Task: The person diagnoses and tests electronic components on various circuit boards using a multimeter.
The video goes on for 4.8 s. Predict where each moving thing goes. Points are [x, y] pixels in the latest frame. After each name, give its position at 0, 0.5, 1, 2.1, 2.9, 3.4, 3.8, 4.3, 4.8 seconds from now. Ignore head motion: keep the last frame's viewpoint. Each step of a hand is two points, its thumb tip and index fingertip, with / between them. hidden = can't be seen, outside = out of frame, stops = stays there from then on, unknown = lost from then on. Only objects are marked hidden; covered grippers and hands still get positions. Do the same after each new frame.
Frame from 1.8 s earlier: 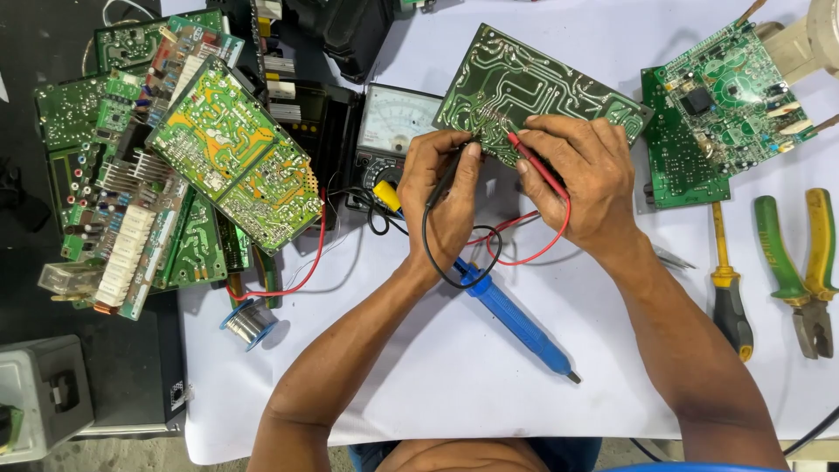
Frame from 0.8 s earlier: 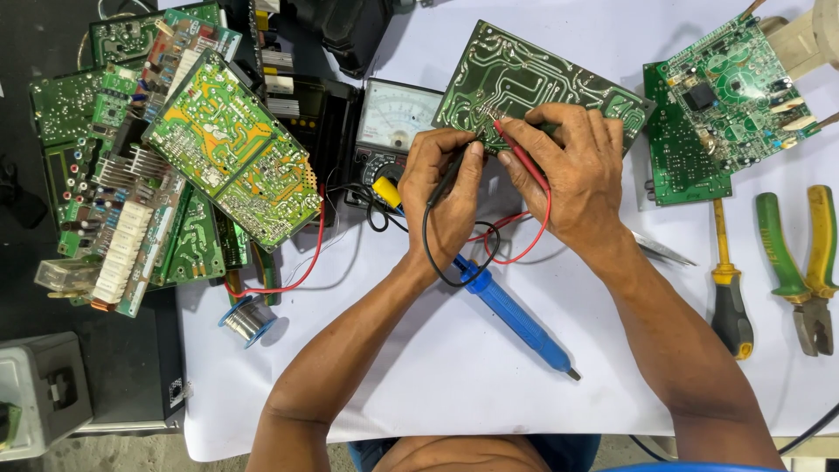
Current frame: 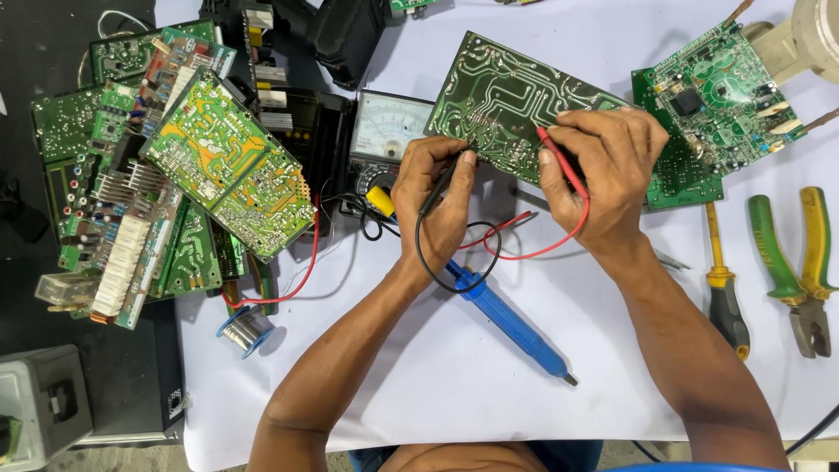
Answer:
red multimeter probe: [562, 161] [550, 174] [576, 157] [549, 197] [554, 201] [554, 195] [555, 201] [559, 202] [552, 197]
black multimeter probe: [440, 184] [446, 190] [450, 188] [454, 195] [456, 197] [454, 198] stops
left hand: [466, 154]/[462, 145] [484, 163]/[482, 145] [482, 165]/[479, 151] [493, 171]/[496, 160] [499, 176]/[501, 167] [496, 175]/[498, 165] [493, 174]/[497, 169] stops
right hand: [538, 149]/[549, 134] [531, 165]/[539, 145] [561, 150]/[568, 131] [522, 184]/[528, 176] [526, 185]/[529, 176] [528, 182]/[533, 170] [525, 186]/[529, 178] [530, 186]/[534, 180] [524, 184]/[527, 172]

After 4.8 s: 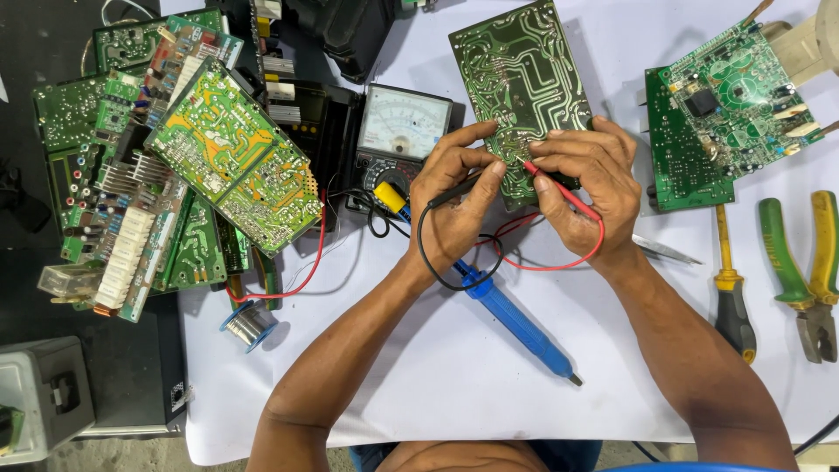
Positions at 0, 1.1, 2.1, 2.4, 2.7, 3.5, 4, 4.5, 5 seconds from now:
black multimeter probe: [456, 190] [457, 192] [476, 195] stops
left hand: [498, 164]/[501, 160] [500, 164]/[502, 157] [513, 173]/[510, 155] stops
right hand: [532, 177]/[536, 165] [539, 176]/[541, 163] [547, 168]/[554, 157] [540, 172]/[545, 163] stops

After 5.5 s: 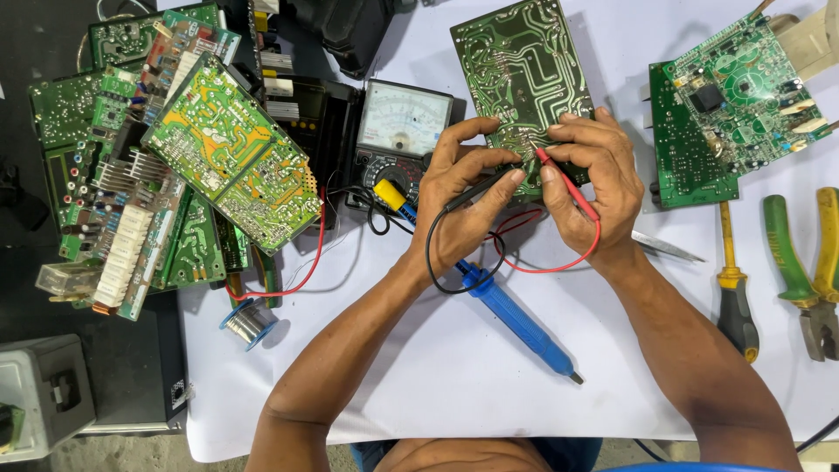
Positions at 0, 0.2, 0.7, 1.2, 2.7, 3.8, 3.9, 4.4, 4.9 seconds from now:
black multimeter probe: [473, 189] [474, 188] [471, 189] [466, 187] [461, 191] stops
left hand: [518, 169]/[518, 154] [516, 168]/[514, 153] [514, 169]/[514, 154] [510, 166]/[510, 153] [502, 163]/[504, 153] [495, 161]/[497, 156] [498, 162]/[499, 157] [500, 165]/[502, 160] [503, 170]/[503, 165]
right hand: [544, 165]/[549, 154] [543, 169]/[548, 162] [542, 171]/[547, 158] [543, 172]/[547, 163] [548, 175]/[548, 171] [549, 169]/[550, 158] [546, 169]/[548, 156] [540, 174]/[544, 165] [547, 176]/[550, 172]

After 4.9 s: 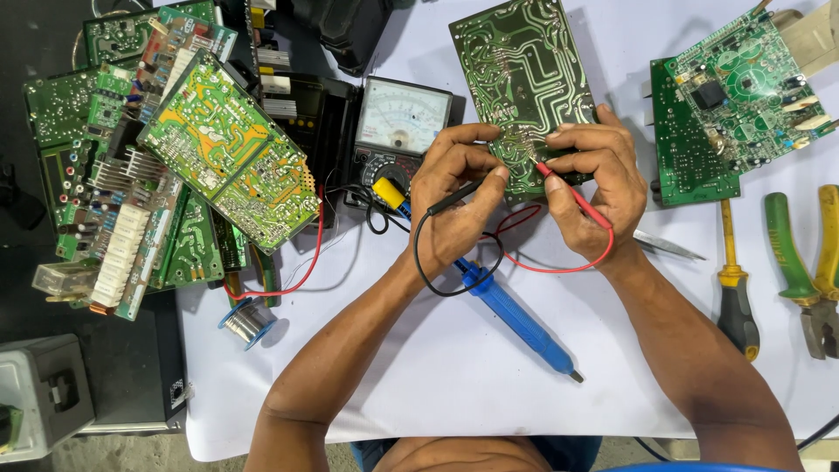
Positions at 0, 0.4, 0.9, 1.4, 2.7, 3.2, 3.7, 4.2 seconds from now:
red multimeter probe: [574, 194] [568, 189] [565, 181] [568, 191] [556, 196] [556, 200] [554, 196] [548, 191]
right hand: [547, 173]/[549, 169] [545, 168]/[549, 159] [542, 167]/[552, 149] [545, 174]/[550, 165] [531, 183]/[533, 170] [533, 187]/[532, 176] [530, 183]/[532, 171] [523, 178]/[525, 159]

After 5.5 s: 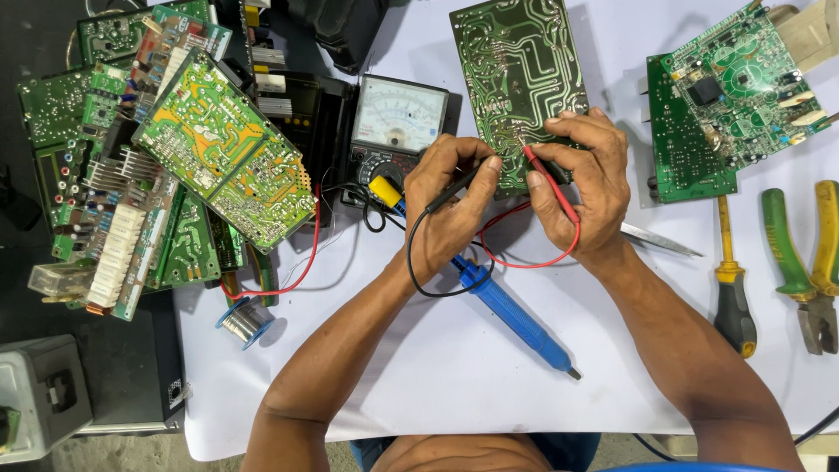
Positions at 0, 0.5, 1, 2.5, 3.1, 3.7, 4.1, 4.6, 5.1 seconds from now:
red multimeter probe: [551, 182] [550, 183] [549, 182] [563, 192] [564, 195] [574, 196] [560, 182] [557, 187] [557, 189]
black multimeter probe: [452, 187] [454, 188] [450, 189] [452, 193] [462, 192] [467, 192] [466, 192] [461, 189] [495, 216]
left hand: [493, 157]/[490, 151] [495, 159]/[493, 150] [493, 159]/[490, 150] [494, 158]/[491, 152] [498, 163]/[495, 148] [505, 169]/[506, 157] [506, 168]/[508, 156] [497, 163]/[498, 153] [518, 185]/[513, 168]
right hand: [532, 172]/[536, 151] [529, 175]/[535, 152] [529, 174]/[534, 152] [543, 175]/[544, 164] [540, 172]/[547, 166] [550, 171]/[556, 171] [536, 163]/[540, 151] [533, 168]/[535, 157] [533, 173]/[535, 157]

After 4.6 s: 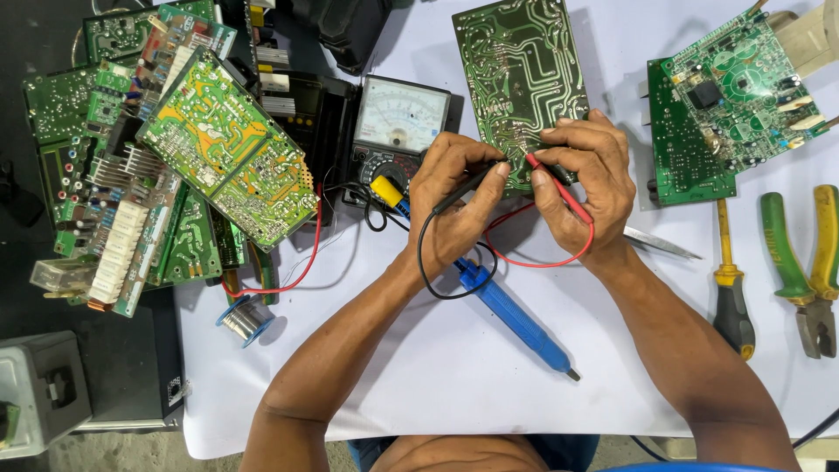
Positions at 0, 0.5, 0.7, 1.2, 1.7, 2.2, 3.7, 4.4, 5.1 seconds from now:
black multimeter probe: [463, 189] [496, 215] [488, 205] [477, 201] [474, 199] [473, 197] [469, 200] [464, 207] [470, 202]
left hand: [499, 163]/[500, 153] [519, 185]/[515, 168] [511, 176]/[506, 160] [508, 171]/[502, 155] [499, 170]/[499, 154] [500, 170]/[499, 154] [499, 169]/[498, 158] [497, 171]/[495, 169] [502, 165]/[500, 165]
right hand: [534, 169]/[537, 158] [534, 173]/[536, 158] [534, 171]/[542, 152] [536, 173]/[539, 156] [534, 179]/[538, 160] [531, 176]/[538, 156] [549, 173]/[550, 159] [553, 178]/[552, 172] [546, 170]/[551, 157]

